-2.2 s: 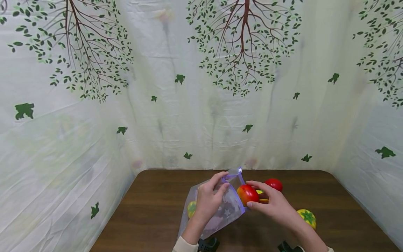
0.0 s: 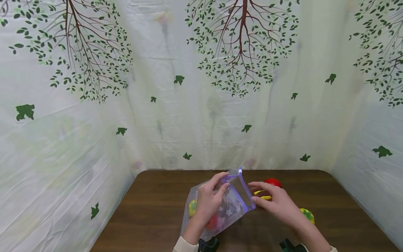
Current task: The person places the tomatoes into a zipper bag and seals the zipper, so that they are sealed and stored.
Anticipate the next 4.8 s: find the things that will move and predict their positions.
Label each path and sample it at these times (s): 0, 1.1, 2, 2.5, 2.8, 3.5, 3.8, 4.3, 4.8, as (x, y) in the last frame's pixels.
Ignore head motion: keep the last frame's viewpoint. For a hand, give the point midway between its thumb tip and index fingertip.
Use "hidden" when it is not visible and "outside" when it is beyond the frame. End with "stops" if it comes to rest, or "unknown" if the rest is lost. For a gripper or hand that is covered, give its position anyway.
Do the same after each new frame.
red and yellow tomato: (304, 219) (304, 219) (304, 219) (304, 219) (304, 219) (304, 220) (302, 219) (295, 213) (291, 208)
right hand: (244, 191) (254, 190) (267, 192) (276, 198) (280, 201) (286, 214) (288, 217) (283, 210) (280, 207)

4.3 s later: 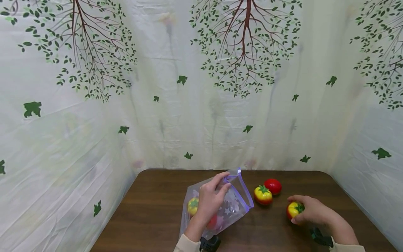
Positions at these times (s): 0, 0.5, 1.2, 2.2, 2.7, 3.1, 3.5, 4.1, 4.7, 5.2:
red and yellow tomato: (296, 212) (291, 207) (280, 199) (263, 195) (255, 193) (250, 192) (246, 194) (237, 197) (234, 198) (222, 206)
right hand: (283, 210) (280, 206) (268, 197) (253, 191) (247, 189) (241, 188) (237, 190) (231, 190) (228, 190) (224, 189)

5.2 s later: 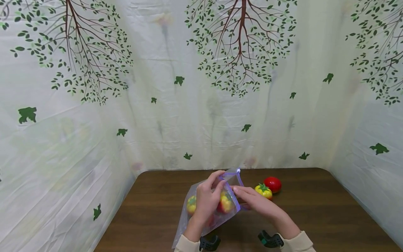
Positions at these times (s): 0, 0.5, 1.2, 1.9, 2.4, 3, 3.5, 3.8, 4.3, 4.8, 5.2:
right hand: (224, 189) (224, 189) (233, 186) (242, 183) (253, 178) (259, 183) (258, 188) (257, 191) (254, 194) stops

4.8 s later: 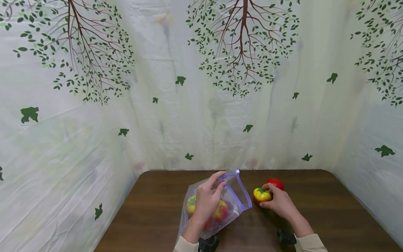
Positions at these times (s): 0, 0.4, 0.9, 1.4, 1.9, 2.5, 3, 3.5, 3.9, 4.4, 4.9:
red and yellow tomato: (263, 197) (262, 197) (262, 197) (261, 195) (262, 193) (261, 190) (260, 188) (259, 186) (259, 185) (257, 183) (254, 183)
right hand: (255, 197) (254, 197) (254, 196) (254, 194) (254, 193) (253, 189) (253, 187) (252, 185) (252, 184) (251, 183) (248, 183)

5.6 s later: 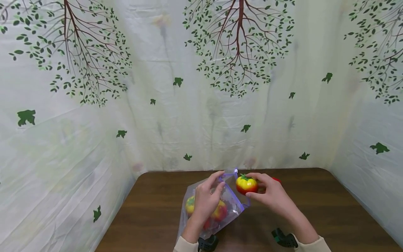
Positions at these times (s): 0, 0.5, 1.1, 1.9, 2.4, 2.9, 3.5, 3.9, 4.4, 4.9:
red and yellow tomato: (246, 185) (239, 189) (236, 189) (232, 190) (229, 191) (211, 197) stops
right hand: (240, 184) (233, 188) (230, 188) (227, 187) (223, 188) (221, 189) (231, 185) (236, 184) (244, 179) (255, 174)

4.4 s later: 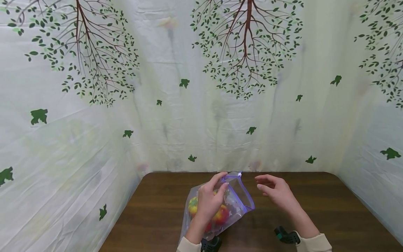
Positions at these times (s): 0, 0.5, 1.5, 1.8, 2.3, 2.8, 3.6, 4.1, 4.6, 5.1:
red tomato: (278, 189) (278, 189) (278, 189) (276, 188) (277, 189) (276, 190) (273, 190) (272, 189) (272, 188) (269, 186)
right hand: (250, 181) (261, 177) (270, 182) (270, 184) (269, 188) (267, 190) (264, 189) (262, 187) (262, 186) (260, 184)

